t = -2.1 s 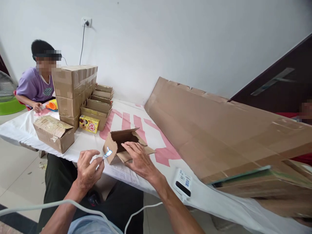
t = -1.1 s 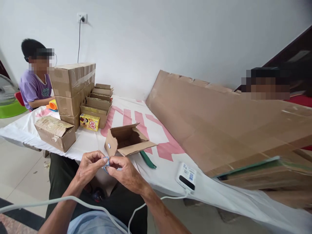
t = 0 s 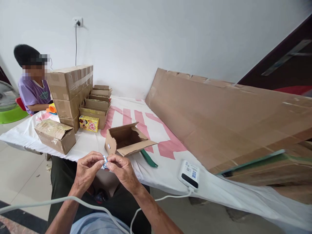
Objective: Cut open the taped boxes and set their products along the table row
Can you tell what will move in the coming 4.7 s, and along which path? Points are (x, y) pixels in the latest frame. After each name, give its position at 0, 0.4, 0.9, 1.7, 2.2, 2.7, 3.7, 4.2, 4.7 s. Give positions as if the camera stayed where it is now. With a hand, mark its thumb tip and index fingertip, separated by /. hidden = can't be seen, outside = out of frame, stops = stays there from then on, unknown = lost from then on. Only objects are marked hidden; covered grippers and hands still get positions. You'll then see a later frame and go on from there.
bunch of blue and white stickers: (105, 162) (105, 161) (103, 166) (102, 164) (103, 163) (102, 163) (95, 158) (95, 157) (95, 151)
left hand: (105, 161)/(105, 162) (106, 165)/(107, 165) (103, 163)/(102, 168) (102, 162)/(100, 163) (105, 166)/(106, 166) (101, 165)/(105, 169) unknown
right hand: (105, 163)/(106, 168) (105, 165)/(106, 169) (105, 168)/(106, 172) (104, 166)/(106, 170) (105, 165)/(106, 170) (104, 166)/(106, 171) (95, 156)/(98, 162) (95, 156)/(97, 163) (98, 150)/(96, 155)

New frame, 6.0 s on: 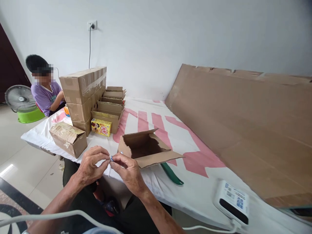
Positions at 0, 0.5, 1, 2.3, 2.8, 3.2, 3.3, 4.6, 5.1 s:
bunch of blue and white stickers: (111, 158) (109, 159) (110, 160) (108, 166) (108, 166) (109, 167) (108, 167) (106, 151) hidden
right hand: (109, 161)/(109, 165) (108, 161)/(109, 167) (110, 162)/(110, 168) (110, 166)/(110, 172) (110, 166)/(111, 172) (110, 166)/(110, 173) (110, 166)/(111, 173) (107, 160)/(101, 154) (133, 153)/(131, 144)

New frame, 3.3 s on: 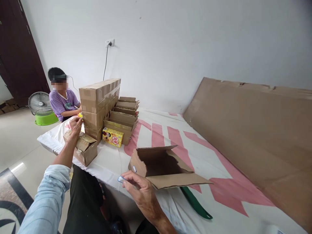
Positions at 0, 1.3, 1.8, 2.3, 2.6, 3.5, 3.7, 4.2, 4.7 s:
bunch of blue and white stickers: (121, 179) (119, 162) hidden hidden hidden hidden hidden hidden hidden
right hand: (123, 179)/(123, 187) (121, 172)/(114, 164) (149, 169)/(146, 158) (149, 174)/(147, 162) (152, 181)/(148, 164) (172, 187)/(153, 179) (172, 189)/(152, 180) (175, 192)/(156, 182) (178, 193)/(156, 181)

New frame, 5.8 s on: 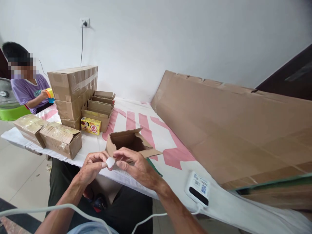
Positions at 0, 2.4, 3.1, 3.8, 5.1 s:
left hand: (108, 164)/(108, 168) (63, 117)/(60, 118) unknown
right hand: (115, 163)/(113, 158) (124, 170)/(120, 156) (145, 153)/(136, 148) (115, 163)/(114, 153) (139, 164)/(147, 143)

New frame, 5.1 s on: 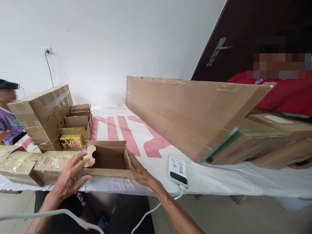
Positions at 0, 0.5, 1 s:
open brown cardboard box: (108, 159) (108, 139) (107, 127)
small taped cardboard box: (58, 166) (60, 169) (66, 168)
left hand: (89, 173)/(90, 160) (68, 182)/(68, 169) (60, 175)/(62, 162)

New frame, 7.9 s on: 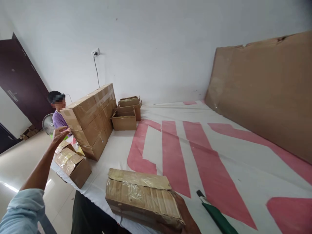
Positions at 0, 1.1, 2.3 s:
small taped cardboard box: (141, 198) (138, 191) (131, 194)
left hand: (70, 130)/(69, 129) (114, 180)/(117, 179) (107, 187)/(107, 178)
right hand: (159, 213)/(166, 188) (156, 217)/(165, 186) (148, 218)/(153, 188)

